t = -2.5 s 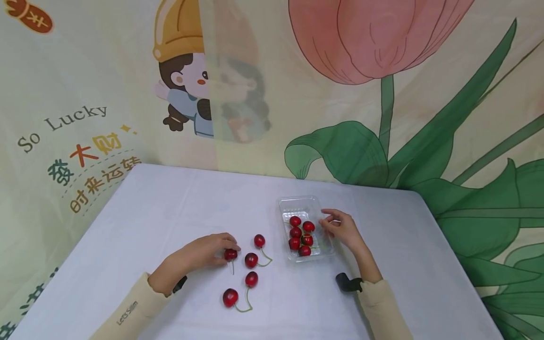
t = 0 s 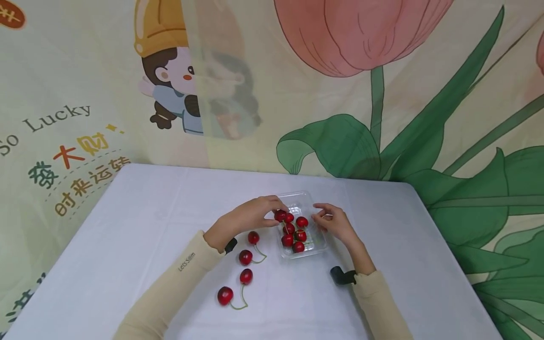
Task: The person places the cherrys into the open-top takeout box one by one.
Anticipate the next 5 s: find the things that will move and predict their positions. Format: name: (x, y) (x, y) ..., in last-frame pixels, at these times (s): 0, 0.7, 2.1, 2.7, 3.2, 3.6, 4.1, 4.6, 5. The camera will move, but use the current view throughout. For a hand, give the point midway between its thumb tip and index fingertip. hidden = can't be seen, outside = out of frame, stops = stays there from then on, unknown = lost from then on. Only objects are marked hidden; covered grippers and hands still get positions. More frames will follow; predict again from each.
single red cherry with stem: (280, 215) (294, 224) (286, 219) stops
left hand: (282, 221) (296, 228) (281, 226) (242, 237) (244, 247) (248, 256) stops

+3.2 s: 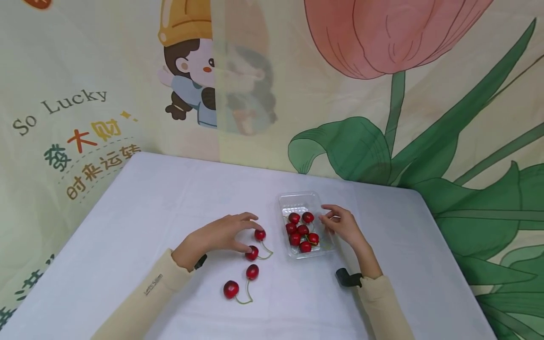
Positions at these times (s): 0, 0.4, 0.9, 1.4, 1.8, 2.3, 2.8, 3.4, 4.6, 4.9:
pair of red cherries with joined stems: (256, 244) (256, 243) (256, 242) (257, 241) (256, 239) (257, 226) (272, 216) (296, 214) (302, 221) (302, 222)
left hand: (254, 243) (256, 252) (253, 252) (254, 252) (253, 251) (256, 239) (272, 228) (295, 225) (300, 231) (300, 229)

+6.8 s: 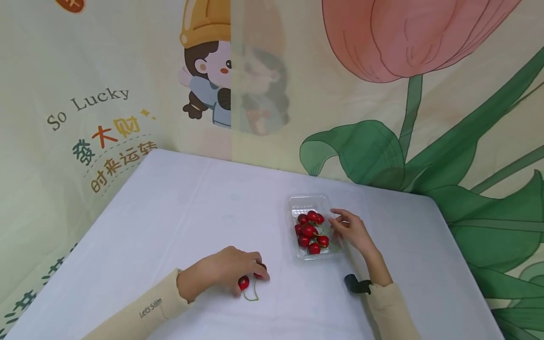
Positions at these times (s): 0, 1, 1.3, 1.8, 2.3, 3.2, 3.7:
pair of red cherries with joined stems: (252, 277) (262, 242) (273, 221) (297, 205) (301, 203) (304, 208) (302, 213)
left hand: (251, 289) (264, 251) (276, 230) (299, 213) (305, 211) (306, 214) (305, 217)

